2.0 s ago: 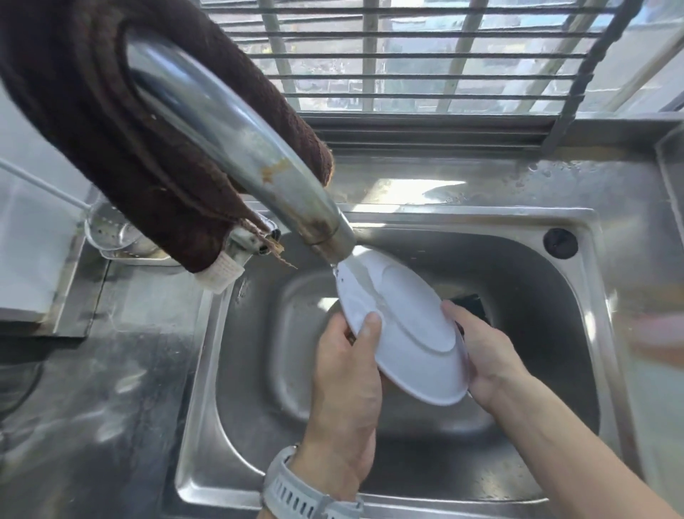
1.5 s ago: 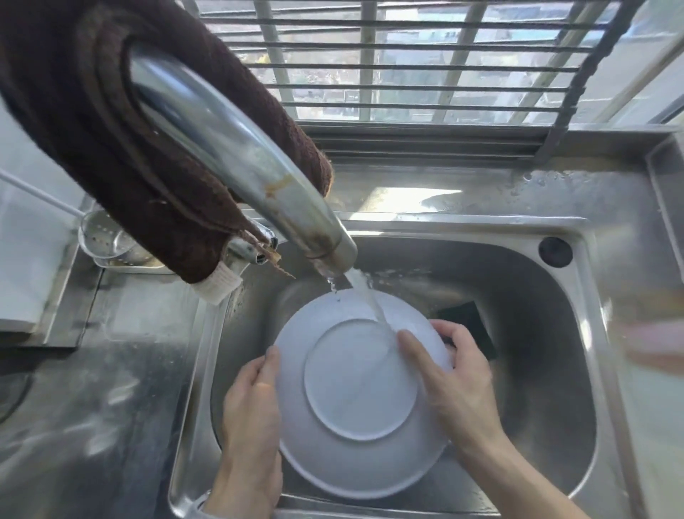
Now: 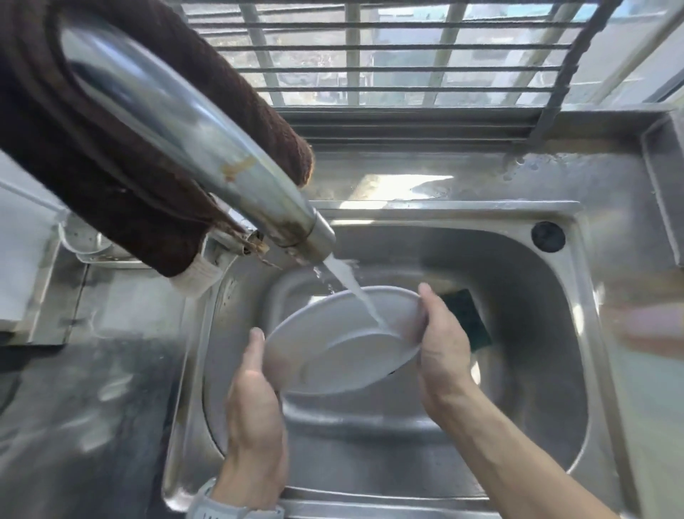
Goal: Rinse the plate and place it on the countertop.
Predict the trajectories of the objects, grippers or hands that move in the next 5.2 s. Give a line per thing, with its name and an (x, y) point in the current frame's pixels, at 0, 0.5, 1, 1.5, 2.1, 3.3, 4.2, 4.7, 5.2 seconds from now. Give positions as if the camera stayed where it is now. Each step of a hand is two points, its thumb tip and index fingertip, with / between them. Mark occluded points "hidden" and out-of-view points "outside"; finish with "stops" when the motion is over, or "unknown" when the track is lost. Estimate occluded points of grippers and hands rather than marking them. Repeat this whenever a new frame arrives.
white plate: (344, 340) (374, 357) (422, 328) (340, 359) (430, 365) (480, 490) outside outside outside
left hand: (256, 331)/(295, 330) (322, 368)/(301, 331) (365, 284)/(371, 312) (261, 338)/(267, 333) (337, 349)/(330, 356) outside outside outside outside
right hand: (425, 286)/(398, 301) (434, 360)/(451, 309) (479, 329)/(473, 329) (416, 317)/(419, 338) (533, 352)/(544, 357) outside outside outside outside

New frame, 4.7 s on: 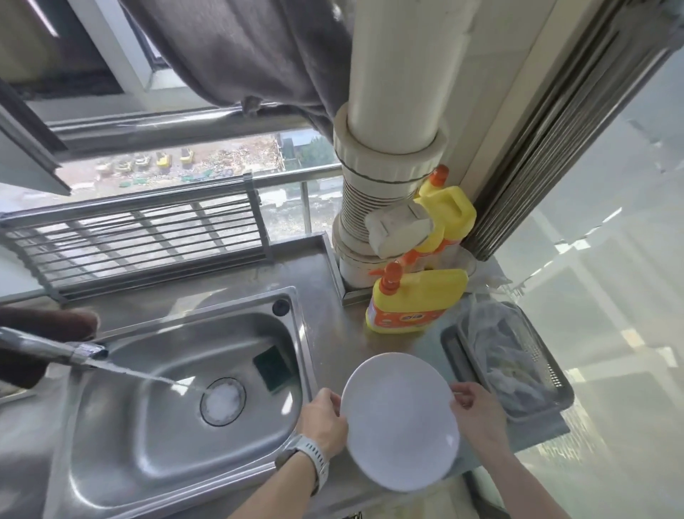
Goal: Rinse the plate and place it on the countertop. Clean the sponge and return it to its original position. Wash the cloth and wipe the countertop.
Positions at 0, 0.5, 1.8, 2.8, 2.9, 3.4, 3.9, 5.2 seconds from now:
white plate: (401, 421) (383, 398) stops
green sponge: (273, 368) (273, 368) (273, 368) (242, 373) (244, 380) (254, 275) (268, 275) (268, 275)
dark brown cloth: (32, 337) (32, 337) (32, 337) (32, 337) (32, 337) (32, 337) (32, 337) (164, 379)
yellow detergent bottle with pump: (415, 300) (412, 302) (315, 248) stops
left hand: (347, 414)/(343, 407) (395, 298)/(385, 280) (282, 251)/(288, 247) (223, 374)/(222, 370) (226, 380)/(225, 377) (216, 343)/(219, 340) (162, 391)/(172, 385) (84, 420)/(66, 412)
right hand: (451, 405)/(451, 393) (438, 295)/(430, 277) (293, 226)/(310, 214) (240, 408)/(249, 372) (245, 420)/(247, 379) (268, 278)/(249, 264) (161, 291)/(166, 286) (203, 338)/(202, 321)

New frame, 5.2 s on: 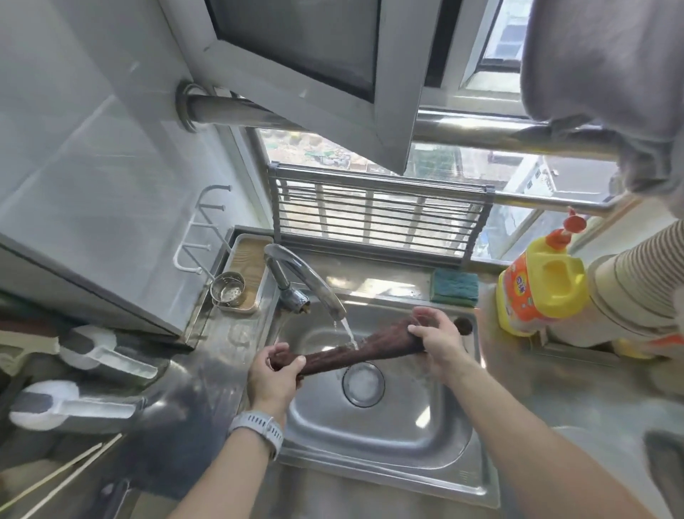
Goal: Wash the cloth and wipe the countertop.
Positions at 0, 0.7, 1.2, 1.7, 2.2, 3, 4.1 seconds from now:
dark brown cloth: (358, 351) (355, 345) (357, 358) (362, 360) (345, 344) (345, 352) (359, 374)
left hand: (301, 360)/(289, 346) (315, 360)/(308, 369) (342, 344)/(358, 362) (360, 381)/(363, 371) (348, 356)/(347, 351) (338, 345)/(334, 352) (368, 387)/(358, 387)
right hand: (409, 331)/(411, 314) (404, 332)/(414, 340) (363, 351)/(366, 342) (351, 318)/(352, 344) (365, 324)/(364, 331) (347, 376)/(358, 365) (363, 384)/(365, 371)

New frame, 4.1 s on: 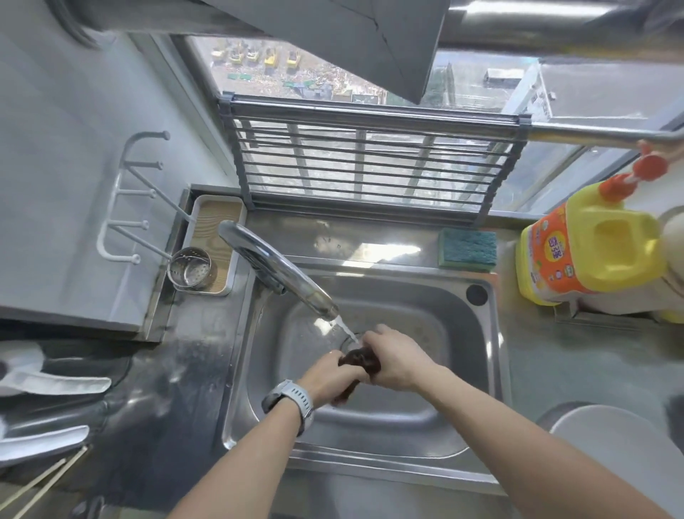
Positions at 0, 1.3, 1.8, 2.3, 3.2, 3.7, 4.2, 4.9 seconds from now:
white plate: (625, 455) (625, 455) hidden hidden outside outside outside outside
dark brown cloth: (358, 364) (563, 338) hidden hidden (633, 494) outside (564, 348) (533, 403)
left hand: (369, 378)/(357, 376) (549, 352)/(561, 326) unknown
right hand: (363, 372)/(365, 356) outside unknown

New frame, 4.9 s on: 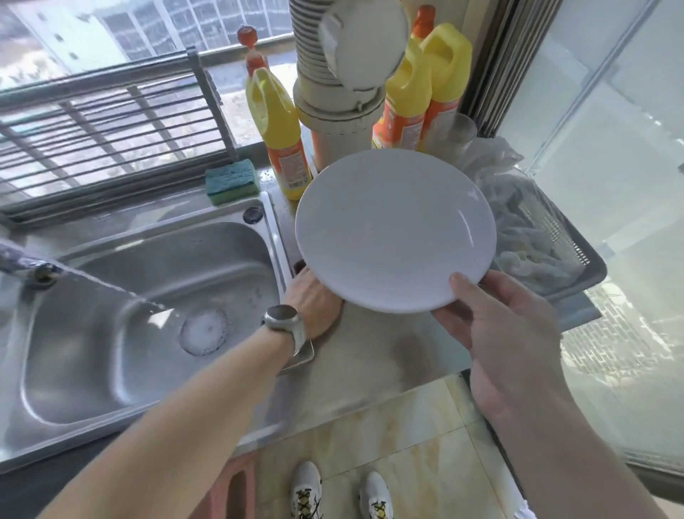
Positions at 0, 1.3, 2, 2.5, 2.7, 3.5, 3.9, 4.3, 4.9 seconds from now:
dark brown cloth: (303, 272) (347, 373) (289, 372) outside (150, 408) outside outside outside (254, 330)
left hand: (333, 282)/(344, 261) (299, 364)/(299, 334) (16, 453)/(25, 427) outside outside outside outside outside (28, 399)/(18, 377)
right hand: (454, 273)/(455, 266) (386, 306)/(409, 286) (267, 394)/(297, 343) outside (146, 438)/(157, 390) outside outside outside/(21, 352) (243, 353)/(258, 337)

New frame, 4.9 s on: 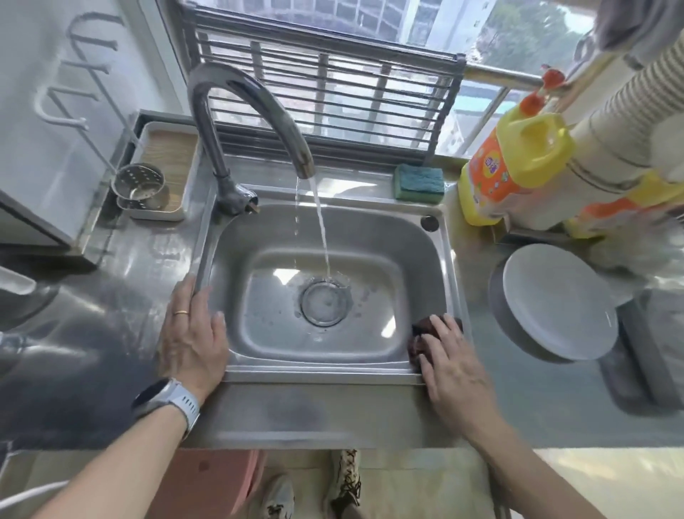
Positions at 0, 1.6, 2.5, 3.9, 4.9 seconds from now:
dark brown cloth: (431, 337) (332, 166) (362, 187) (227, 229) (383, 352)
left hand: (213, 318)/(206, 293) (210, 267)/(210, 234) (214, 262)/(209, 237) (166, 287)/(173, 264) (206, 295)/(210, 276)
right hand: (424, 356)/(423, 342) (335, 194)/(332, 174) (380, 211)/(373, 183) (215, 237)/(237, 226) (382, 347)/(393, 361)

